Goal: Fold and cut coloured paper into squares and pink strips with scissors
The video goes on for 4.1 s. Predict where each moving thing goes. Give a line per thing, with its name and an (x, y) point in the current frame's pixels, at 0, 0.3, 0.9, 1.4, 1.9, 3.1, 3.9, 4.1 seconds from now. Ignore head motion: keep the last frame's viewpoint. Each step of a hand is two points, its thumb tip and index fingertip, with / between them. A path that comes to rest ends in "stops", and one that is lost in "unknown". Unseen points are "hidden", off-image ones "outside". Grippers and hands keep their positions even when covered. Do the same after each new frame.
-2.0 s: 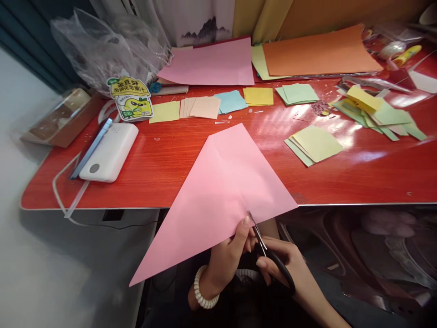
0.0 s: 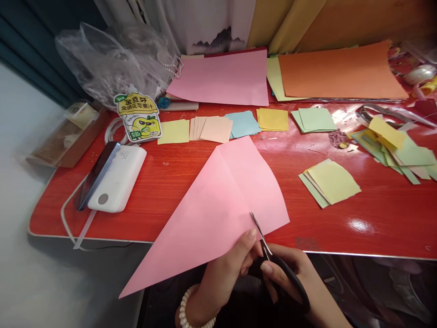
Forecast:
folded pink paper sheet: (218, 205) (219, 206) (219, 206) (221, 208) (223, 211) hidden (228, 219) (229, 220)
right hand: (252, 268)/(258, 275) (253, 267)/(263, 279) (251, 264)/(264, 278) (251, 260)/(268, 279) (251, 258)/(268, 280) (251, 257)/(272, 282) (252, 253)/(271, 278) (254, 252)/(272, 277)

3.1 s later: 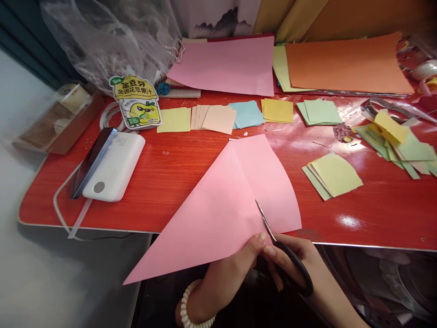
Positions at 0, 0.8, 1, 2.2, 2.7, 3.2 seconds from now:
black-handled scissors: (277, 243) (277, 240) (279, 240) (280, 232) (280, 229) (280, 228)
right hand: (255, 246)/(274, 271) (255, 242)/(273, 267) (257, 241)/(274, 266) (257, 233)/(275, 258) (257, 232)/(279, 257) (259, 231)/(282, 255)

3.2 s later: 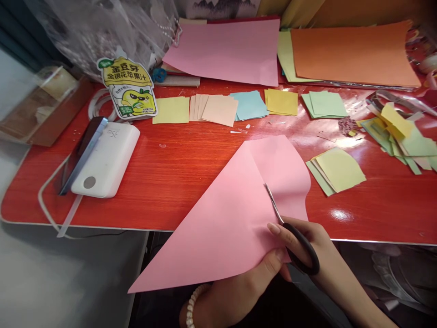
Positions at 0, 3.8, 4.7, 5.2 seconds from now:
black-handled scissors: (285, 225) (295, 216) (292, 230) (292, 224)
right hand: (263, 228)/(287, 252) (268, 220)/(294, 236) (267, 235)/(286, 253) (275, 225)/(290, 251)

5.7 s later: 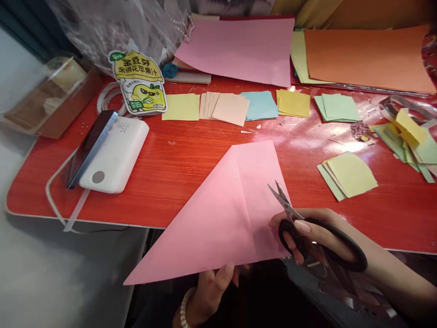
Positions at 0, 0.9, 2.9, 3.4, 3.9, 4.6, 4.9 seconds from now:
folded pink paper sheet: (229, 213) (235, 211) hidden (254, 228) (257, 222) (270, 185) (263, 192)
black-handled scissors: (304, 226) (293, 233) (293, 219) (287, 213) (291, 218) (315, 194) (307, 192)
left hand: (231, 255)/(245, 272) (253, 239)/(273, 262) unknown
right hand: (286, 219)/(297, 251) (275, 235)/(284, 259) (267, 223)/(295, 244) (265, 216)/(296, 233) (268, 223)/(296, 235) (292, 203)/(323, 209) (285, 199)/(304, 207)

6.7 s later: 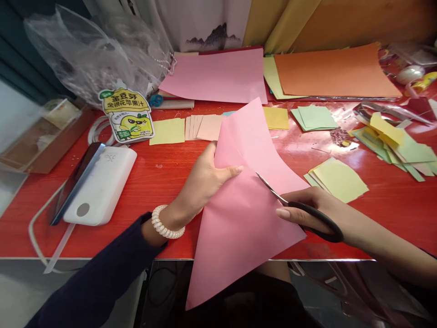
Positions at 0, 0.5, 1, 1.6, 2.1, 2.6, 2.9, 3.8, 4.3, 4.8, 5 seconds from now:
folded pink paper sheet: (244, 201) (244, 200) (245, 206) (243, 199) (243, 199) (240, 209) (242, 214) (244, 224) (194, 127) (249, 207) (246, 203)
black-handled scissors: (290, 205) (288, 203) (289, 204) (291, 205) (287, 202) (311, 182) (311, 174) (334, 165) outside outside outside
left hand: (247, 165)/(236, 143) (246, 164)/(236, 143) (252, 170)/(237, 141) (249, 168)/(237, 137) (249, 169)/(239, 138) (246, 177)/(236, 147) (227, 163)/(223, 135) (233, 160)/(233, 145) (202, 205)/(194, 192) (276, 277)/(282, 289) (259, 267)/(273, 281)
right hand: (269, 214)/(308, 220) (269, 208)/(307, 218) (270, 206)/(304, 219) (271, 208)/(306, 218) (268, 206)/(304, 217) (294, 178)/(285, 189) (300, 164)/(276, 173) (327, 154)/(293, 164) outside/(396, 228) outside/(301, 304) outside/(286, 316)

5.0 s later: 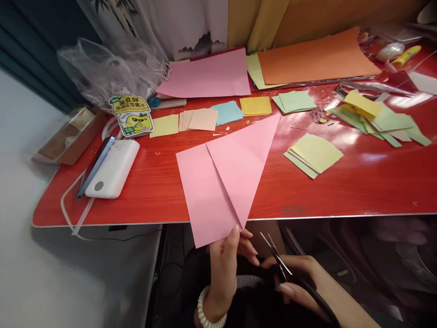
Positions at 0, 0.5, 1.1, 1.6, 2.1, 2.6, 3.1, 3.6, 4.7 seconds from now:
folded pink paper sheet: (227, 175) (225, 177) (225, 178) (224, 179) (225, 178) (224, 181) (229, 179) (231, 183) (231, 185)
black-handled scissors: (288, 276) (261, 270) (259, 265) (261, 264) stops
left hand: (237, 223)/(251, 237) (232, 226)/(240, 246) (233, 230)/(244, 250) (234, 230)/(243, 252) (235, 230)/(243, 252) (238, 231)/(244, 254) (237, 233)/(244, 256) (240, 238)/(245, 262) (241, 233)/(248, 250)
right hand: (274, 281)/(265, 267) (243, 279)/(239, 266) (242, 273)/(240, 267) (241, 273)/(243, 274) (240, 272)/(249, 281) (240, 271)/(249, 278) (240, 271)/(251, 282) (240, 272)/(256, 285) (240, 270)/(249, 276)

